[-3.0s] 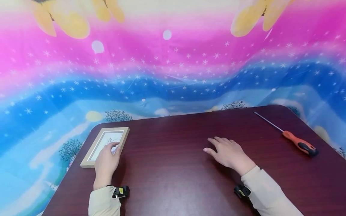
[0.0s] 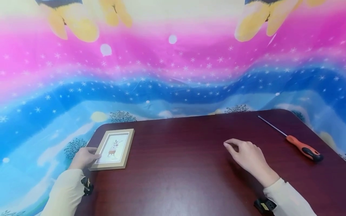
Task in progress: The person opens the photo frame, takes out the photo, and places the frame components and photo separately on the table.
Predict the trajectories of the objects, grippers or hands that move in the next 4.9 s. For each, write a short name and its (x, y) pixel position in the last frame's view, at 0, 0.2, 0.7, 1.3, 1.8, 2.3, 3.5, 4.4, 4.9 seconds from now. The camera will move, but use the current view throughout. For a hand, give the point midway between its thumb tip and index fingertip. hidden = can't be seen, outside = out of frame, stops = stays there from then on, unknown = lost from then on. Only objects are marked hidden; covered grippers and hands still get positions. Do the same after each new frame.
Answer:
wooden photo frame: (113, 148) (117, 148) (126, 146) (145, 141) (157, 139) (169, 138) (188, 139) (185, 138) (186, 137)
left hand: (99, 153) (102, 153) (112, 150) (131, 147) (144, 144) (155, 143) (175, 143) (171, 143) (171, 139)

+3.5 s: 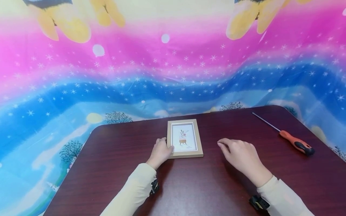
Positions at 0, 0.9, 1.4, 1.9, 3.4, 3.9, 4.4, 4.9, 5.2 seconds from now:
wooden photo frame: (184, 138) (181, 137) (181, 136) (182, 132) (187, 126) (190, 126) (191, 127) (195, 127) (198, 125)
left hand: (171, 142) (167, 142) (167, 138) (167, 130) (181, 119) (188, 123) (188, 125) (193, 126) (195, 131)

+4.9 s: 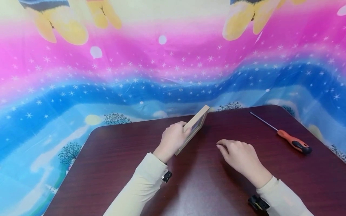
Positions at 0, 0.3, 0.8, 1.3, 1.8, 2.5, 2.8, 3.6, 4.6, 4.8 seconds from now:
wooden photo frame: (193, 127) (196, 126) (198, 130) (191, 134) (189, 137) (188, 140) stops
left hand: (191, 126) (193, 131) (191, 138) (187, 143) (185, 150) (183, 154) (183, 153) (180, 151) (174, 150) (173, 150)
right hand: (219, 146) (219, 147) (220, 146) (219, 147) (219, 147) (219, 149) (219, 149) (220, 148) (231, 141) (235, 139)

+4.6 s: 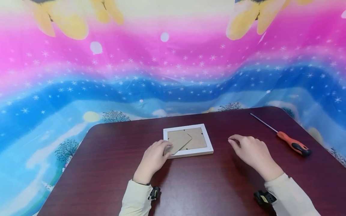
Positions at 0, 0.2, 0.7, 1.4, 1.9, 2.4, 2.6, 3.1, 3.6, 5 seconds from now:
orange and black screwdriver: (281, 135) (281, 135) (281, 135) (281, 135) (281, 135) (281, 135) (281, 134) (284, 134) (285, 132) (268, 134)
right hand: (231, 142) (236, 140) (251, 136) (266, 132) (280, 126) (289, 133) (288, 137) (287, 140) (290, 139) (281, 141)

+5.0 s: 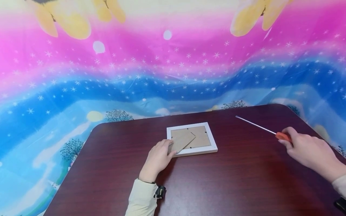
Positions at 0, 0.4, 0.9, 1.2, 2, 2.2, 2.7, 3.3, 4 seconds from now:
orange and black screwdriver: (280, 136) (264, 139) (241, 142) (228, 143) (213, 145) (211, 143) (210, 136) (203, 129) (201, 123)
right hand: (286, 139) (270, 142) (246, 145) (233, 147) (219, 147) (218, 145) (217, 137) (214, 129) (208, 124)

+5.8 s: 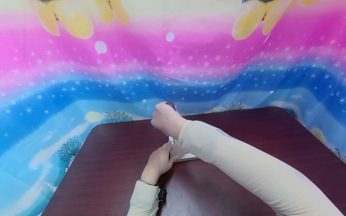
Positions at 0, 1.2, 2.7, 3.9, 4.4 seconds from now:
wooden photo frame: (187, 150) (193, 143) stops
orange and black screwdriver: (171, 108) (202, 124) (222, 133) stops
right hand: (171, 121) (206, 125) (224, 135) stops

